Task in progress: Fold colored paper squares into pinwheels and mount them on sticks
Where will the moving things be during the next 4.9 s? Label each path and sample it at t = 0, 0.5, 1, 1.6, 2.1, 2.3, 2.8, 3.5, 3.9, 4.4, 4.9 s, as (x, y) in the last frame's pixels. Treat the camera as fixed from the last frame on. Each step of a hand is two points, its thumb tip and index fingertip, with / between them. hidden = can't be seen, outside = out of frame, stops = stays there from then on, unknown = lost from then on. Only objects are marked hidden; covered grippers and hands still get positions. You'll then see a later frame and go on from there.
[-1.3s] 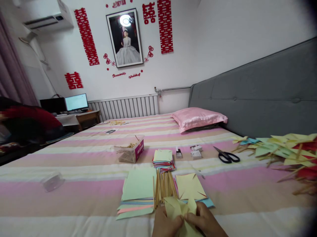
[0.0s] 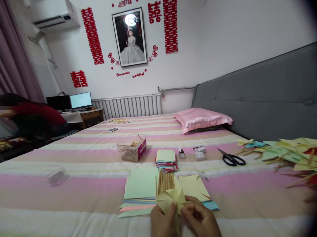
yellow paper pinwheel: (173, 200) (175, 200) (176, 200) (179, 202) (185, 209) (185, 211) (186, 219) (168, 201) (170, 200) (173, 199) (175, 198)
right hand: (183, 207)/(182, 215) (184, 204)/(185, 213) (182, 207)/(184, 215) (185, 203)/(190, 192) (189, 202)/(192, 190) (189, 208)/(189, 192) (189, 223)/(185, 196) (179, 225)/(173, 214) (175, 219)/(173, 219) (180, 208)/(180, 216) (181, 206)/(181, 217)

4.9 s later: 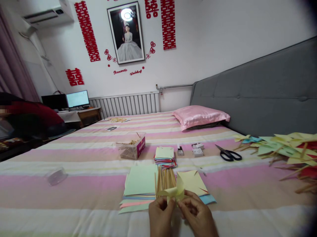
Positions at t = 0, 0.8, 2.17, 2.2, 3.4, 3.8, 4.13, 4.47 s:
yellow paper pinwheel: (174, 194) (169, 195) (176, 199) (175, 199) (177, 197) (178, 196) (178, 197) (181, 197)
left hand: (176, 196)/(176, 205) (169, 196)/(170, 200) (175, 195)/(175, 200) (175, 194)/(175, 200) (179, 201)/(180, 210) (179, 201)/(179, 211) (181, 202)/(180, 211) (181, 201)/(182, 209)
right hand: (179, 201)/(180, 211) (190, 191)/(190, 190) (212, 177)/(211, 176) (211, 177)/(211, 176) (183, 205)/(182, 208) (183, 205)/(183, 210) (184, 204)/(184, 210) (185, 202)/(189, 186)

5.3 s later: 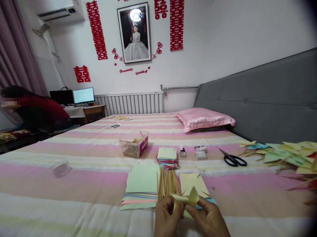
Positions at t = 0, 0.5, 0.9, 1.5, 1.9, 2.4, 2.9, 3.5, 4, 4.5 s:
yellow paper pinwheel: (186, 200) (188, 200) (187, 201) (199, 192) (200, 193) (200, 191) (199, 191) (200, 192) (200, 191) (195, 208)
left hand: (184, 201)/(184, 210) (185, 202)/(184, 213) (190, 205)/(187, 215) (163, 190)/(164, 195) (166, 189)/(168, 193) (170, 187)/(172, 193) (170, 189)/(172, 194) (168, 190)/(172, 193) (163, 189)/(166, 192) (165, 189)/(167, 193)
right hand: (187, 204)/(183, 199) (187, 201)/(182, 196) (187, 205)/(184, 202) (199, 193)/(197, 190) (199, 193)/(198, 190) (200, 191)/(199, 191) (199, 191)/(198, 191) (199, 192)/(197, 191) (199, 191)/(199, 191) (198, 205)/(196, 207)

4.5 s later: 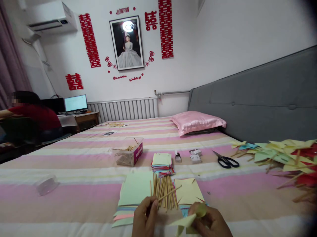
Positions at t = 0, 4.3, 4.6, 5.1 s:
yellow paper pinwheel: (189, 219) (193, 211) (186, 190) (187, 182)
wooden stick: (167, 195) (168, 219) (175, 211) (182, 207)
left hand: (158, 201)/(161, 204) (168, 217)/(170, 228) (175, 213)/(175, 222) (184, 212)/(183, 219)

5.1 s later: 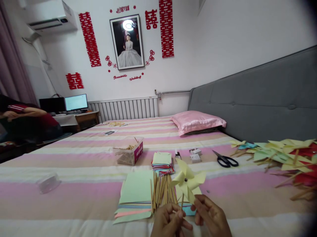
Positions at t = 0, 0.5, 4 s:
yellow paper pinwheel: (187, 180) (188, 180) (178, 181)
small metal thumbtack: (186, 180) (188, 180) (178, 180)
left hand: (184, 209)/(183, 216) (185, 208)/(185, 217) (179, 211)/(175, 208)
right hand: (193, 201)/(190, 205) (198, 195)/(198, 208) (178, 212)/(177, 215)

